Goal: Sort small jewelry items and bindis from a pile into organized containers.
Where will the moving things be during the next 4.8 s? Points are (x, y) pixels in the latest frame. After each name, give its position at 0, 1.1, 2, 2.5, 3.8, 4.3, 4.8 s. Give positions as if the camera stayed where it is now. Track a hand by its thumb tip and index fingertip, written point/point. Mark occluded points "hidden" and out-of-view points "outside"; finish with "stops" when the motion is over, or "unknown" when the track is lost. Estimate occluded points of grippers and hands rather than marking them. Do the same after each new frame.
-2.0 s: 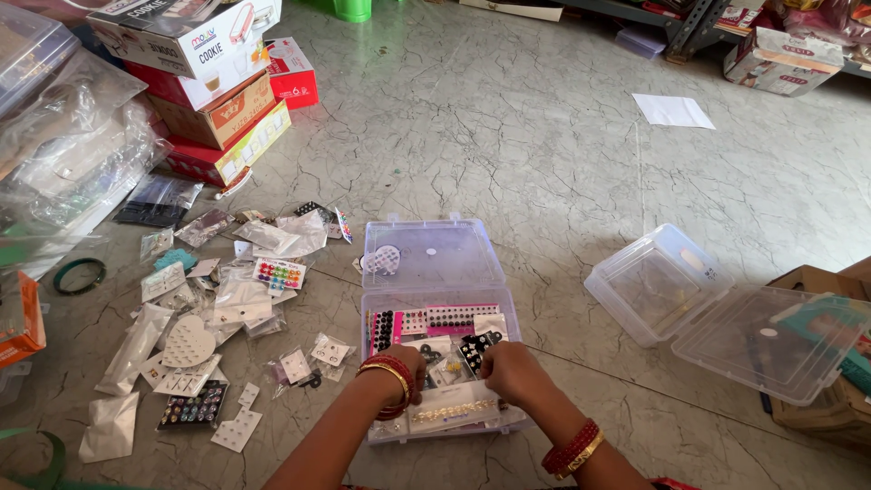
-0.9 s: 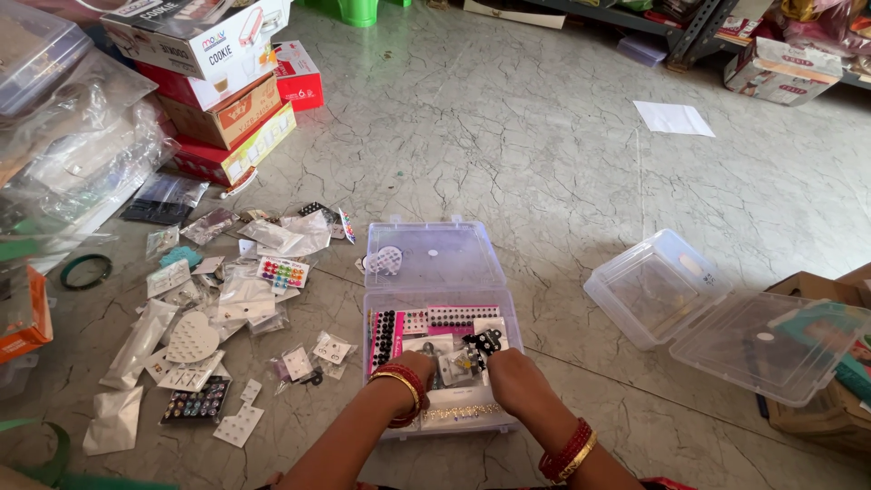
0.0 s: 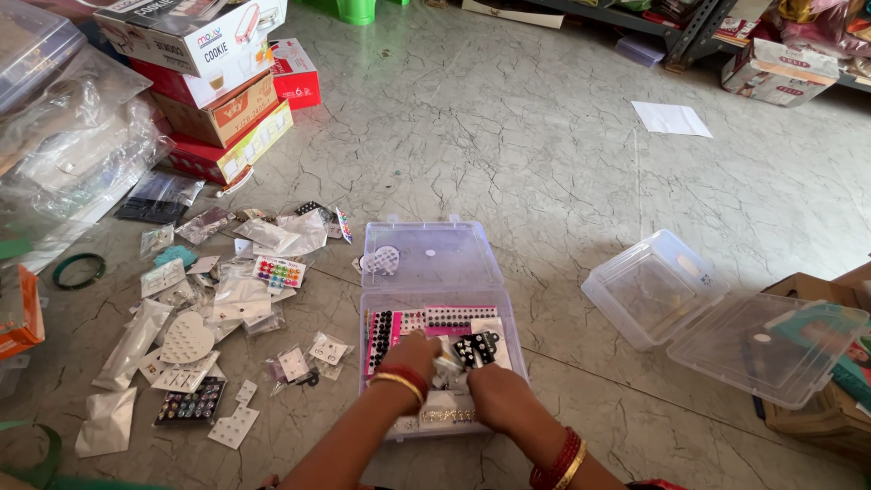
small clear packet with yellow earrings: (446, 357) (442, 340) (410, 321) stops
white earring card in clear packet: (328, 350) (328, 350) (328, 350) (328, 350) (328, 350) (334, 351) (339, 288)
white and pink earring packet: (288, 366) (288, 366) (288, 366) (288, 366) (288, 366) (282, 366) (358, 366)
left hand: (430, 363)/(435, 352) (425, 348)/(421, 345) (405, 360)/(409, 334) (436, 373)/(422, 328) (449, 404)/(442, 313) (328, 384)/(336, 331) (350, 305)/(345, 293)
right hand: (483, 402)/(482, 396) (449, 355)/(442, 359) (447, 377)/(427, 353) (444, 365)/(450, 326) (451, 364)/(458, 326) (460, 359)/(463, 333) (481, 331)/(480, 318)

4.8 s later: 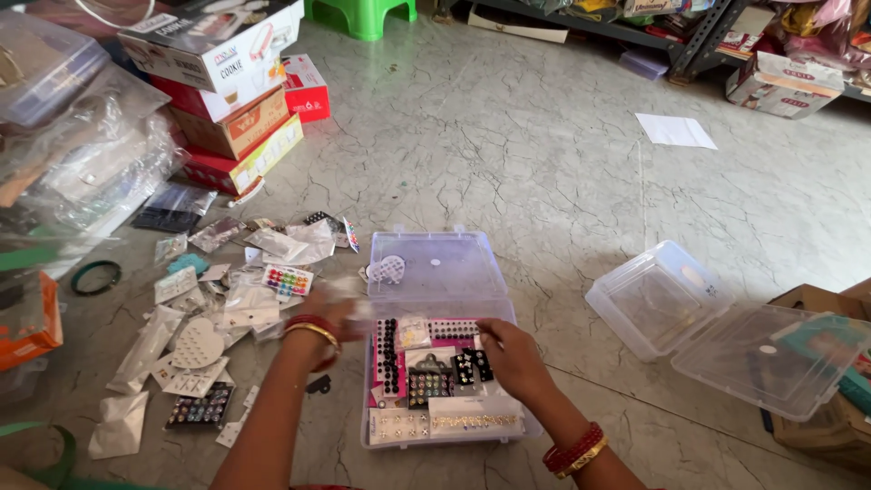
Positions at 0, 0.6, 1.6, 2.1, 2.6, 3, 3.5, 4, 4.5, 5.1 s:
white earring card in clear packet: (343, 290) (419, 347) (397, 407) hidden hidden hidden hidden hidden hidden hidden
white and pink earring packet: (360, 366) (444, 366) (451, 369) (445, 382) (435, 395) (432, 394) (429, 395) (428, 399) stops
left hand: (353, 306)/(348, 295) (425, 348)/(415, 340) (398, 354)/(402, 349) (388, 424)/(395, 387) (382, 422)/(390, 392) (383, 422)/(390, 394) (390, 410)/(389, 383) (402, 419)/(401, 394) (387, 422)/(395, 401) (400, 429)/(409, 376)
right hand: (481, 334)/(480, 321) (458, 370)/(457, 369) (467, 370)/(466, 369) (463, 380)/(461, 380) (449, 388)/(444, 382) (449, 389)/(446, 383) (443, 389)/(444, 380) (438, 399)/(440, 384) (432, 413)/(438, 391) (433, 411)/(440, 388)

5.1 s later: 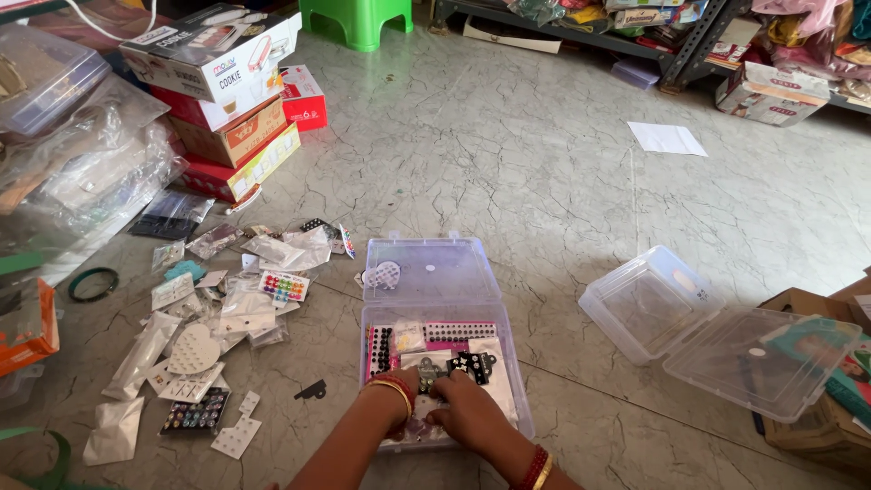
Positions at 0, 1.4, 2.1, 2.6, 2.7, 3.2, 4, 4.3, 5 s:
left hand: (397, 440)/(407, 387) (436, 429)/(421, 355) (441, 430)/(414, 351) (442, 435)/(417, 348) (443, 432)/(417, 345) (448, 418)/(422, 338) (440, 398)/(414, 335) (428, 375)/(401, 321) (416, 356)/(408, 345)
right hand: (429, 421)/(436, 398) (445, 411)/(455, 363) (445, 409)/(465, 355) (443, 424)/(465, 361) (442, 421)/(464, 359) (442, 395)/(447, 354) (438, 390)/(445, 350) (439, 385)/(445, 348) (441, 369)/(444, 360)

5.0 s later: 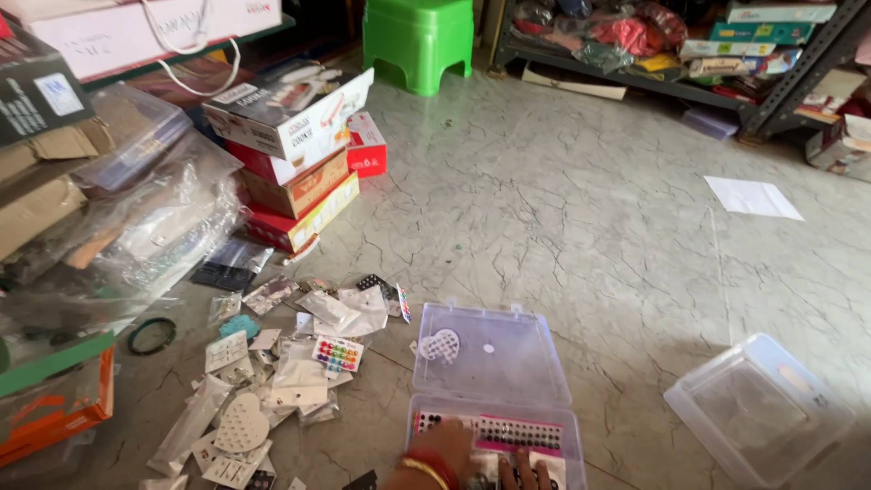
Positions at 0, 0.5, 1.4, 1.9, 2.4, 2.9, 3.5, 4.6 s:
black cards of multicolored studs: hidden hidden hidden (462, 396) (432, 404) (518, 439) (496, 471) (506, 481)
white-backed plastic card sleeve: hidden hidden hidden (434, 381) (397, 386) (482, 464) outside outside
left hand: (473, 451)/(463, 434) (319, 353)/(314, 334) (379, 381)/(379, 336) (431, 407)/(450, 378) (396, 428)/(416, 372) (416, 411)/(415, 390) (484, 452)/(488, 437) outside/(481, 474)
right hand: (499, 467)/(503, 457) (495, 484)/(502, 450) (488, 486)/(500, 453) (528, 417)/(489, 410) (433, 410)/(431, 402) (532, 459)/(526, 445) (526, 463)/(510, 471) (530, 470)/(526, 460)

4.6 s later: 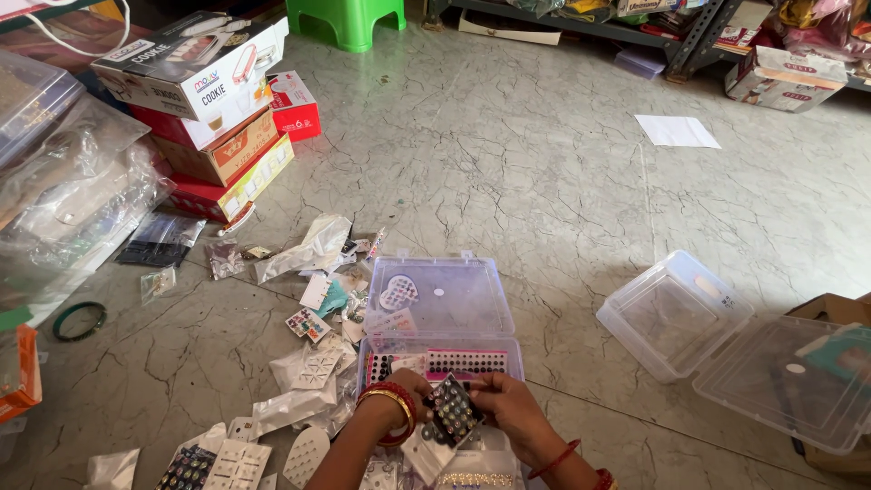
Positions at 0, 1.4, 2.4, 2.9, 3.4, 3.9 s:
black cards of multicolored studs: (453, 410) (448, 396) (445, 377) (448, 385) (460, 372) (455, 377)
white-backed plastic card sleeve: (430, 452) (420, 422) (417, 350) (403, 346) (425, 407) (419, 432)
left hand: (429, 422)/(432, 408) (426, 383)/(425, 373) (424, 365)/(420, 363) (392, 349)/(375, 350) (419, 372)/(425, 359) (442, 372)/(433, 346)
right hand: (473, 395)/(469, 388) (470, 391)/(472, 399) (455, 400)/(455, 407) (449, 411)/(452, 421) (460, 396)/(453, 397) (455, 402)/(452, 395)

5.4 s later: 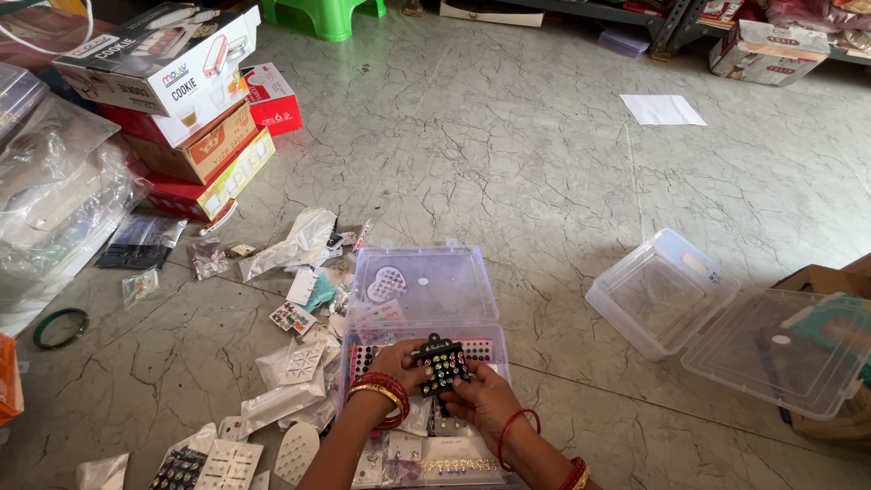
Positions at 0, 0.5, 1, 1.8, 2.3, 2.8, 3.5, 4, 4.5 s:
black cards of multicolored studs: (442, 366) (438, 361) (436, 362) (437, 386) (438, 385) (440, 383) (441, 382) (442, 391) (440, 396)
left hand: (430, 372)/(432, 344) (432, 378)/(432, 337) (430, 362)/(425, 339) (422, 386)/(418, 370) (425, 384)/(420, 368) (422, 379)/(418, 371) (422, 376)/(420, 374) (429, 394)/(426, 380) (440, 383)/(436, 382)
right hand: (456, 380)/(456, 366) (454, 377)/(454, 367) (461, 374)/(452, 368) (464, 398)/(460, 391) (464, 394)/(460, 390) (464, 392)/(461, 390) (462, 396)/(460, 390) (464, 386)/(460, 380) (456, 391)/(458, 388)

